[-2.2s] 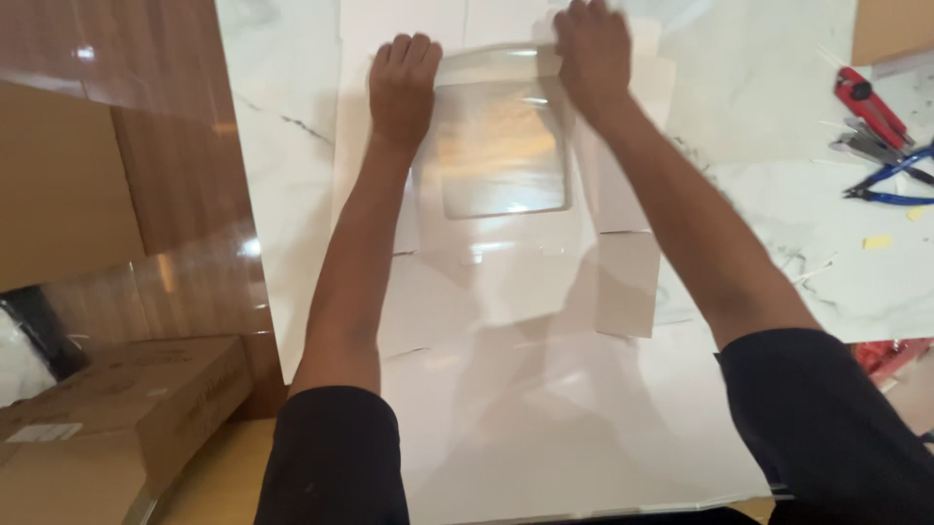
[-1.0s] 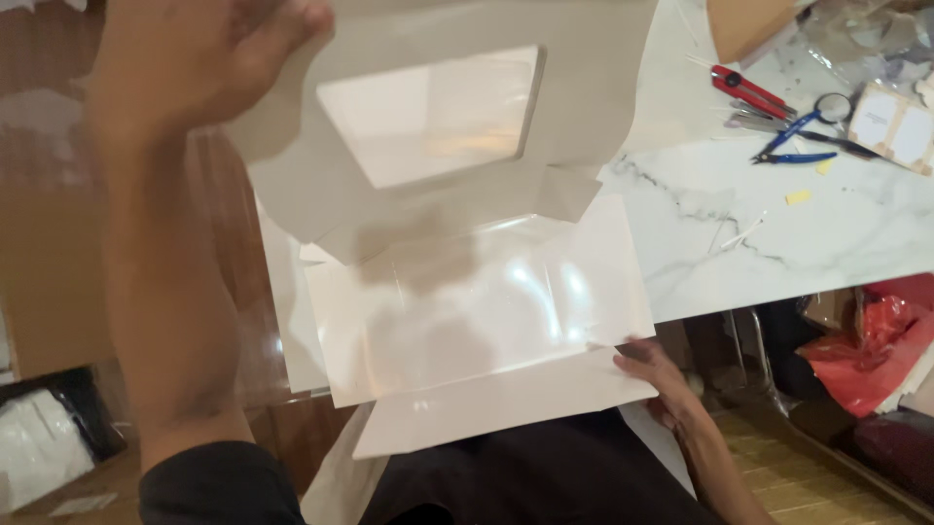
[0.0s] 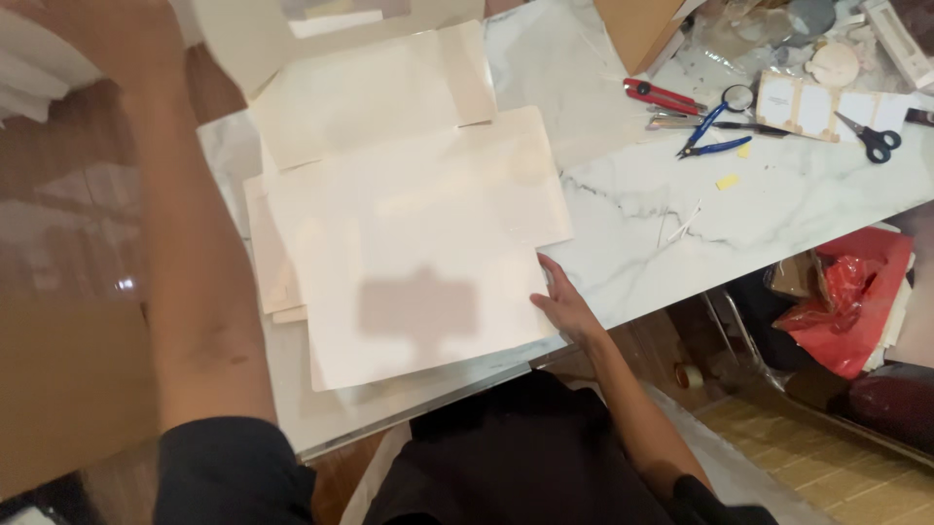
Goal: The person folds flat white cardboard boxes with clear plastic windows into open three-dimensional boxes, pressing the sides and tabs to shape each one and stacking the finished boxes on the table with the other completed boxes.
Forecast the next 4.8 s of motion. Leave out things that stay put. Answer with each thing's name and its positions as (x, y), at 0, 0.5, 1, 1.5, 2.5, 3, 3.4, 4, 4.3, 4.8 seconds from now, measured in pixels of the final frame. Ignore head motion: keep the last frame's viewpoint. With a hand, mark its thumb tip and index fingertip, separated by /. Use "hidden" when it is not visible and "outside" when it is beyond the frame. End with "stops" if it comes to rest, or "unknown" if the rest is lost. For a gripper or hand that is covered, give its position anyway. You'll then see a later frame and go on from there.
white cardboard box with clear window: (401, 175) (409, 205) (370, 205) (368, 224) (338, 227) (365, 219) (393, 207) (379, 238) (381, 236) (391, 222)
black tweezers: (753, 128) (753, 128) (753, 128) (753, 128) (744, 99) hidden hidden hidden hidden hidden
left hand: outside (268, 241)/(242, 265) (270, 279)/(253, 274) (292, 310)/(233, 318) (277, 327)/(223, 344) (298, 316)/(247, 333) (308, 305)/(254, 322) (264, 309)/(234, 313) (264, 305)/(219, 310) (296, 293)/(227, 291)
right hand: (529, 298)/(532, 253) (551, 302)/(564, 271) (534, 322)/(544, 295) (651, 225)/(667, 207) (703, 184)/(706, 148) (732, 112)/(729, 116) (628, 159)/(633, 128) (524, 229)/(551, 202) (529, 214)/(553, 199) (528, 198)/(543, 170)

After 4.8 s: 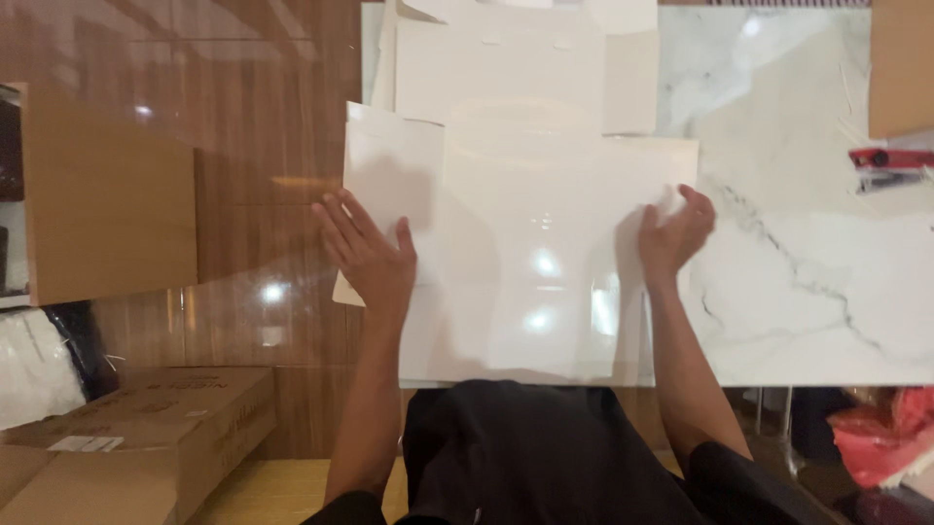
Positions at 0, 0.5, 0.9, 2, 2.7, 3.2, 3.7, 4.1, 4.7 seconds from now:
white cardboard box with clear window: (518, 182) (516, 181) (524, 183) (537, 163) (546, 171) (561, 197) (537, 206) (554, 190) (533, 213)
left hand: (403, 220)/(343, 194) (390, 225)/(374, 207) (389, 223)/(358, 196) (508, 263)/(509, 210) (447, 119)/(443, 118) (421, 89)/(445, 93) (406, 95)/(428, 102) (418, 90)/(429, 82) (423, 124)/(430, 117)
right hand: (652, 209)/(684, 188) (437, 133)/(429, 111) (515, 119)/(510, 118) (423, 46)/(432, 29) (477, 121)/(475, 99) (497, 83)/(496, 102) (454, 90)/(441, 87) (464, 102)/(465, 100) (453, 105)/(457, 93)

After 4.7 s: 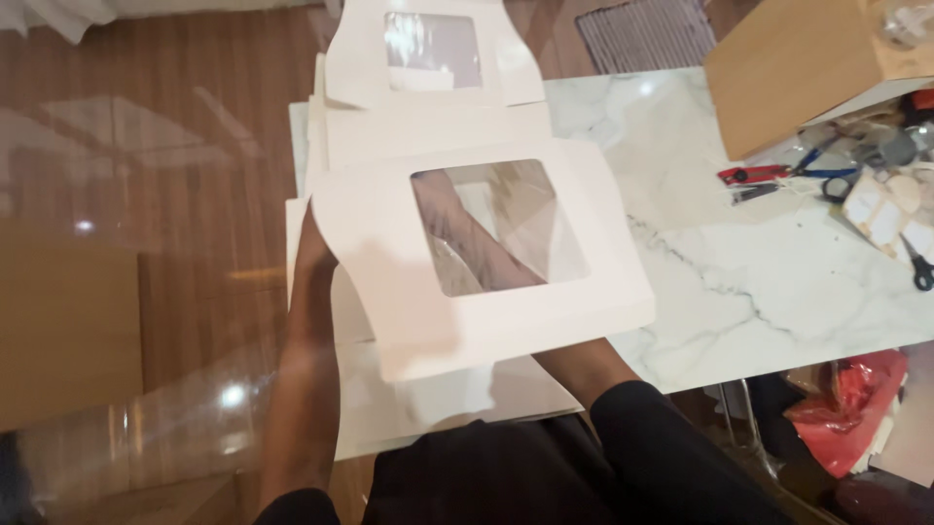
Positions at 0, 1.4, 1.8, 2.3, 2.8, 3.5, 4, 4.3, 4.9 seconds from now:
white cardboard box with clear window: (474, 262) (448, 250) (437, 231) (441, 241) (436, 267) (443, 266) (471, 259) (473, 256) (453, 213)
left hand: (360, 197)/(367, 190) (417, 160)/(379, 140) (493, 158)/(490, 125) (518, 159)/(514, 154) (500, 176)/(504, 168) (504, 169)/(508, 154) (535, 192)/(530, 165) (349, 315)/(297, 299) (326, 57)/(343, 28)
right hand: (385, 178)/(388, 167) (506, 223)/(517, 199) (546, 207)/(569, 172) (534, 169)/(539, 168) (546, 167)/(533, 169) (534, 177)/(529, 165) (560, 194)/(553, 178) (585, 211)/(626, 155) (601, 27)/outside

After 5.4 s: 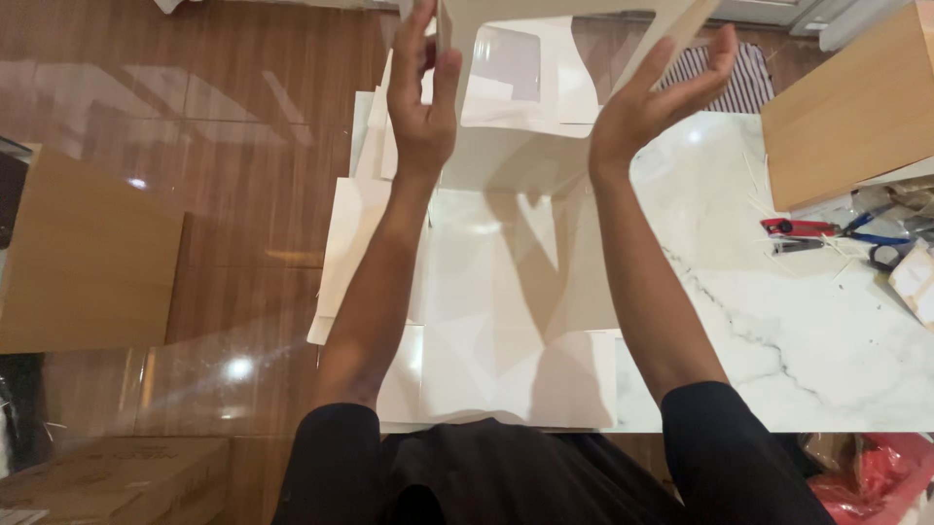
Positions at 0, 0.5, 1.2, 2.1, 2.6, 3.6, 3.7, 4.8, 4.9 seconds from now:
white cardboard box with clear window: (518, 211) (512, 224) (514, 234) (505, 234) (509, 234) (503, 234) (498, 236) (527, 239) (527, 245)
left hand: (452, 56)/(424, 4) (469, 105)/(449, 61) (474, 105)/(493, 91) (505, 127)/(512, 104) (501, 119)/(508, 96) (505, 124)/(501, 105) (500, 125)/(496, 108) (610, 152)/(608, 76) (602, 151)/(602, 95)
right hand: (669, 43)/(714, 26) (478, 31)/(479, 31) (514, 107)/(512, 100) (530, 113)/(531, 92) (535, 110)/(532, 98) (527, 94)/(530, 81) (522, 97)/(525, 88) (692, 124)/(690, 113) (667, 144)/(660, 139)

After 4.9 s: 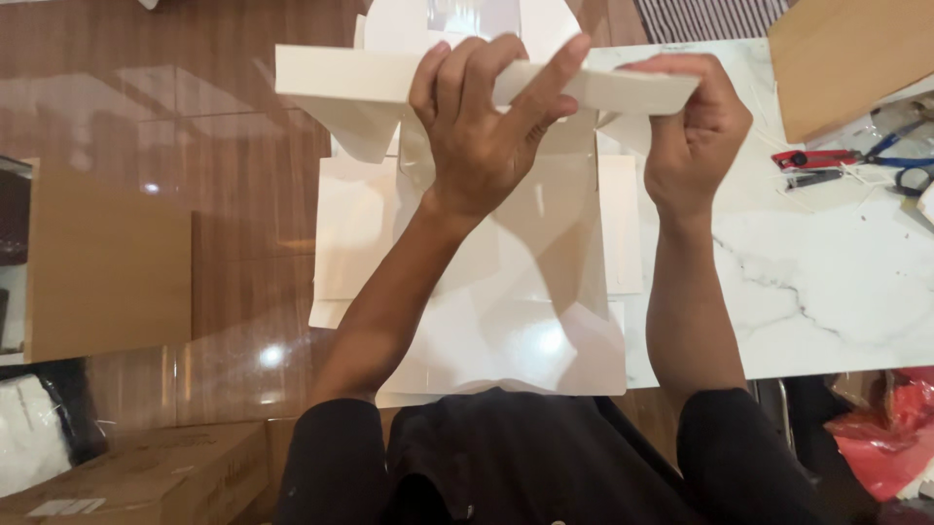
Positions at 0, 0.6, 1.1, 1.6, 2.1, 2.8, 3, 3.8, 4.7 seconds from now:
white cardboard box with clear window: (511, 204) (492, 224) (495, 199) (490, 199) (488, 197) (488, 199) (491, 201) (509, 199) (500, 232)
left hand: (582, 94)/(574, 30) (634, 131)/(635, 90) (631, 167)/(598, 129) (589, 140)/(589, 114) (564, 127)/(564, 98) (575, 132)/(574, 99) (579, 135)/(577, 97) (394, 249)/(392, 212) (451, 402)/(458, 361)
right hand: (656, 79)/(649, 74) (668, 72)/(662, 60) (675, 82)/(689, 69) (630, 142)/(628, 114) (593, 155)/(598, 113) (600, 131)/(601, 117) (589, 123)/(597, 105) (662, 210)/(686, 169) (572, 398)/(560, 359)

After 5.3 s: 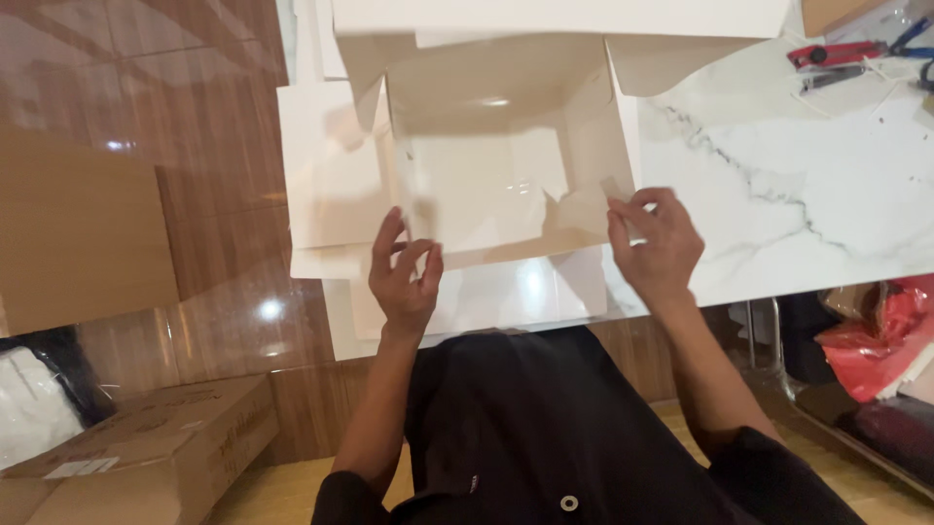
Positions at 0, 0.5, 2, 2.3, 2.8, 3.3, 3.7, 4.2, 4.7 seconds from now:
white cardboard box with clear window: (504, 160) (500, 146) (513, 157) (512, 148) (508, 158) (488, 160) (634, 154) (847, 227) (834, 209)
left hand: (440, 244)/(429, 241) (454, 267)/(397, 205) (467, 270)/(479, 244) (434, 206)/(397, 146) (508, 59)/(474, 65) (383, 184)/(342, 112) (560, 206)/(528, 150) (667, 305)/(663, 275) (321, 197)/(265, 204)
right hand: (618, 203)/(616, 199) (678, 45)/(701, 16) (640, 228)/(625, 213) (668, 157)/(691, 110) (534, 43)/(541, 43) (576, 205)/(613, 134) (742, 248)/(739, 227) (783, 269)/(862, 227) (646, 186)/(662, 155)

